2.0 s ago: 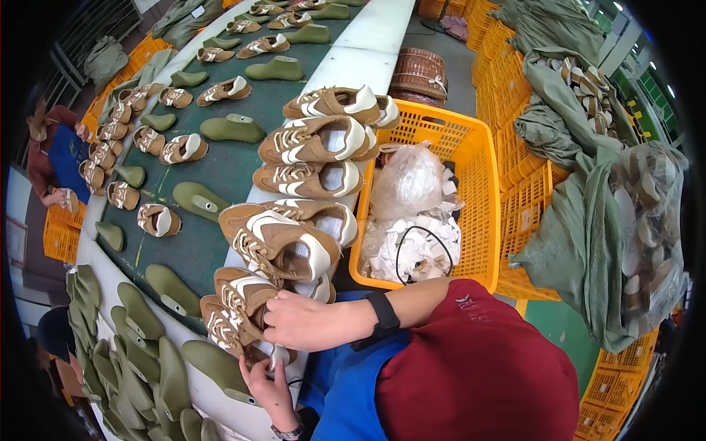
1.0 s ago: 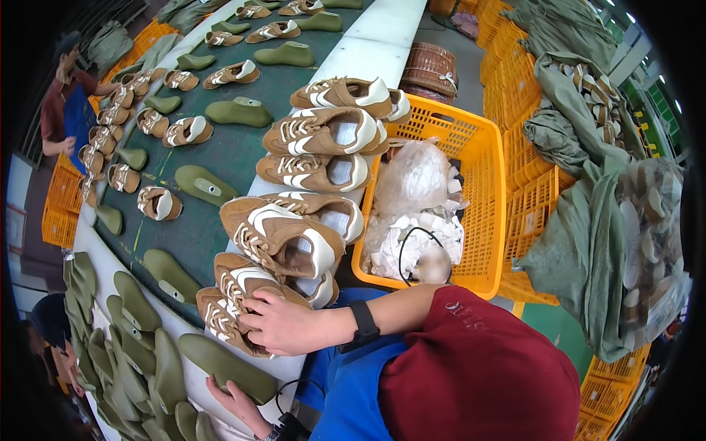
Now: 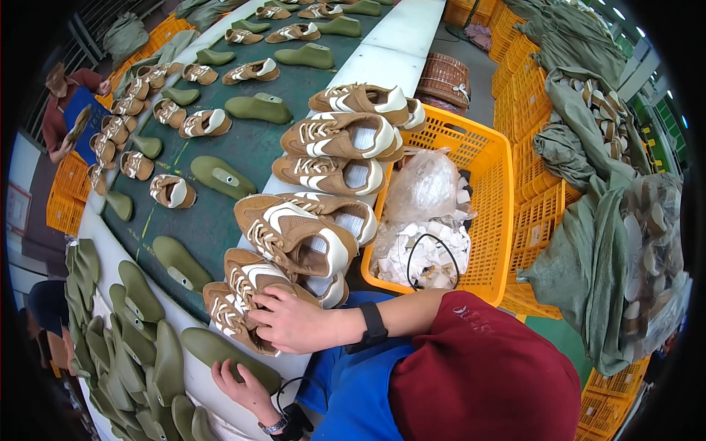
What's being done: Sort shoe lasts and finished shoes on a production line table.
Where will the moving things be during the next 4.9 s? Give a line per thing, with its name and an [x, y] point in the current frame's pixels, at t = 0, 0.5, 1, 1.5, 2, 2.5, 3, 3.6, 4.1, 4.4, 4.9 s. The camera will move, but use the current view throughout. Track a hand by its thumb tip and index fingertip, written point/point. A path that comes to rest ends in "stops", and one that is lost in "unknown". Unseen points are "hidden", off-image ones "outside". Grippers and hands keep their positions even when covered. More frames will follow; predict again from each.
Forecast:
left hand: [237, 368]/[227, 363] [244, 358]/[233, 355] [246, 353]/[233, 352] [244, 353]/[231, 351] [245, 348]/[232, 347] [238, 339]/[232, 337] [240, 333]/[231, 334] [245, 338]/[237, 335] [240, 403]/[219, 401] [247, 409]/[223, 405] [255, 414]/[231, 412]
right hand: [274, 343]/[268, 332] [283, 334]/[268, 325] [288, 326]/[272, 317] [279, 327]/[264, 322] [269, 323]/[255, 313] [254, 325]/[243, 314] [252, 322]/[240, 310] [273, 318]/[261, 310] [226, 319]/[205, 316] [137, 308]/[138, 302] [154, 314]/[132, 292]

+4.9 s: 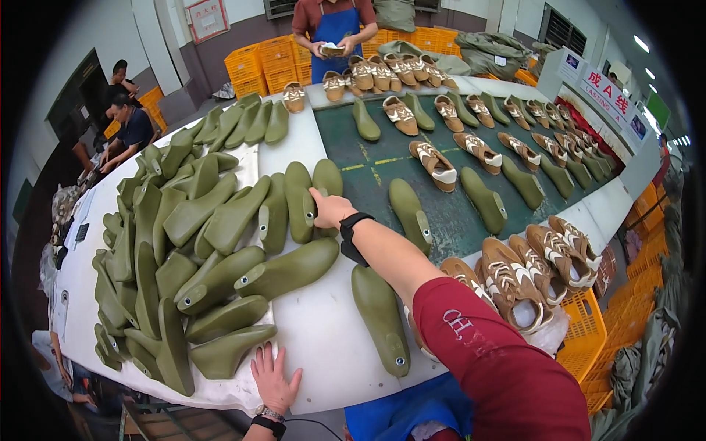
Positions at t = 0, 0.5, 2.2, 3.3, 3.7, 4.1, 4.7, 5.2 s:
brown and white sneaker: [419, 331] [419, 303] [372, 178] [381, 171] stops
brown and white sneaker: [512, 284] [512, 284] hidden [517, 265] [467, 325] [458, 321] [483, 269] [483, 271]
left hand: [301, 374]/[282, 352] [292, 368]/[276, 345] [294, 372]/[279, 352] [411, 339]/[407, 313] [439, 321]/[429, 293] [394, 314]/[395, 306] [408, 325]/[401, 316] [408, 327]/[402, 319]
right hand: [319, 225]/[316, 189] [440, 360]/[440, 345] [388, 199]/[380, 187] [563, 284]/[546, 280] [527, 301]/[502, 305] [532, 295]/[506, 298] [480, 313]/[494, 308] unknown

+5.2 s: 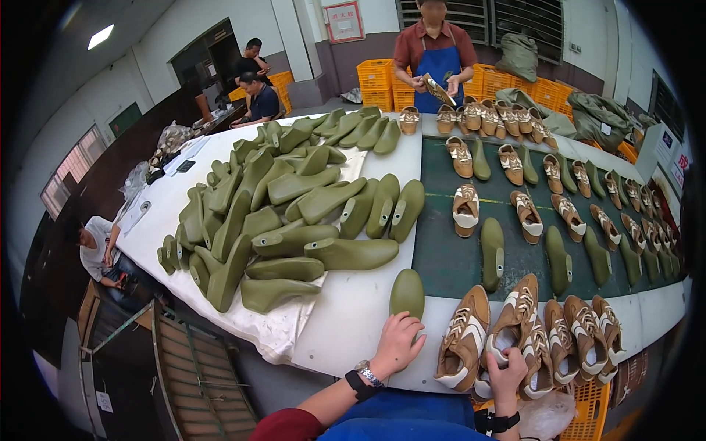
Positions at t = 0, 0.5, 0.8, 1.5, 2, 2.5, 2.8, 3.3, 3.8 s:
left hand: [422, 337]/[421, 327] [416, 334]/[416, 326] [418, 334]/[418, 327] [416, 332]/[417, 325] [416, 332]/[416, 325] [415, 332]/[415, 324] [416, 331]/[415, 323] [415, 329]/[412, 321] [404, 324]/[405, 318]

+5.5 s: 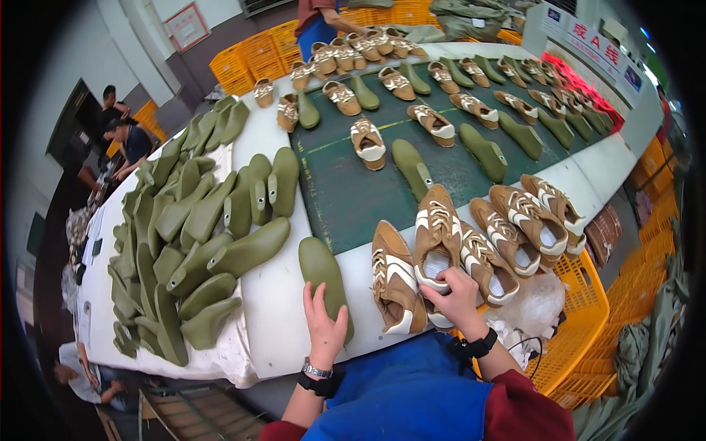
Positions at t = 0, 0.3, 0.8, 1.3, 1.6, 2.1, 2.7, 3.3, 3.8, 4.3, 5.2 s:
brown and white sneaker: [437, 239] [436, 239] [435, 237] [435, 236] [441, 233] [443, 240] [448, 236] [439, 240] [414, 200] [322, 173] [316, 156]
green shoe last: [323, 284] [332, 268] [337, 204] [337, 204] [351, 198] stops
left hand: [341, 311]/[325, 288] [338, 305]/[328, 274] [346, 216]/[327, 196] [338, 232]/[326, 200] [395, 203]/[405, 190] unknown
right hand: [422, 288]/[438, 283] [423, 291]/[438, 286] [420, 294]/[438, 291] [413, 291]/[428, 287] [419, 287]/[435, 284] [443, 275]/[455, 269] [447, 263]/[460, 256] [438, 280]/[451, 273] [429, 257]/[442, 242] [322, 179]/[322, 169] [273, 195]/[277, 178]

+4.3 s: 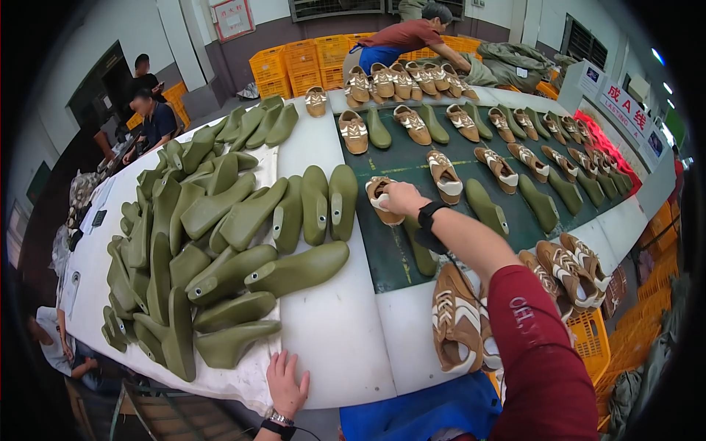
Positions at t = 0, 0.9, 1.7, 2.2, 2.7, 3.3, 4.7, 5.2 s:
brown and white sneaker: [385, 200] [392, 173] stops
green shoe last: [298, 269] [298, 269] [298, 269] [298, 269] [298, 269] [330, 289] [345, 291] [350, 290]
green shoe last: [235, 343] [235, 343] [235, 343] [235, 343] [235, 343] [235, 343] [318, 332] [318, 308]
right hand: [384, 206]/[384, 195] [329, 212]/[333, 194] [316, 212]/[329, 197] [321, 198]/[339, 171] [292, 227]/[290, 213] [322, 293]/[309, 280] [335, 290]/[332, 287] [329, 289]/[330, 282]

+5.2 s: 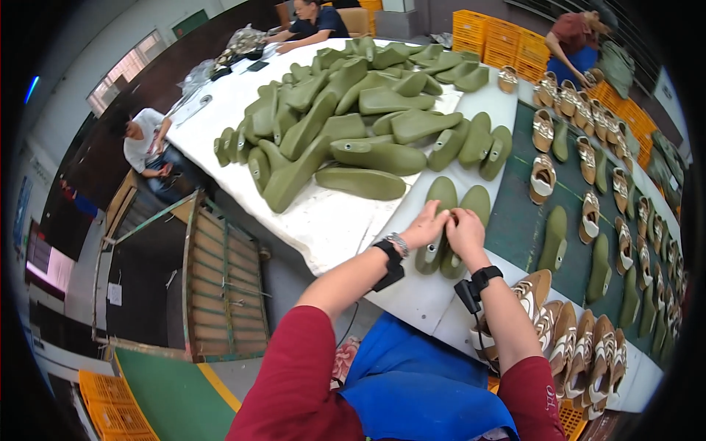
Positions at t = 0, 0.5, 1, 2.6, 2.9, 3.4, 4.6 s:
green shoe last: [467, 229] [470, 231] [467, 230] [466, 226] [463, 227] [476, 237] [498, 247]
green shoe last: [435, 224] [438, 224] [438, 224] [438, 224] [438, 224] [453, 225] [478, 230]
green shoe last: [361, 183] [362, 188] [361, 212] [428, 238] stops
green shoe last: [296, 176] [296, 176] [296, 176] [317, 209] [332, 236] [389, 237] [378, 226]
left hand: [446, 214]/[436, 201] [369, 203]/[364, 182] [358, 246]/[367, 216] [304, 224]/[304, 195] [319, 248]/[312, 220] [380, 251]/[376, 225] [368, 250]/[351, 236]
right hand: [451, 218]/[453, 215] [450, 225]/[452, 225] [450, 223]/[451, 223] [446, 224]/[446, 224] [445, 225]/[445, 223] [456, 229]/[458, 216] [480, 237]/[474, 221]

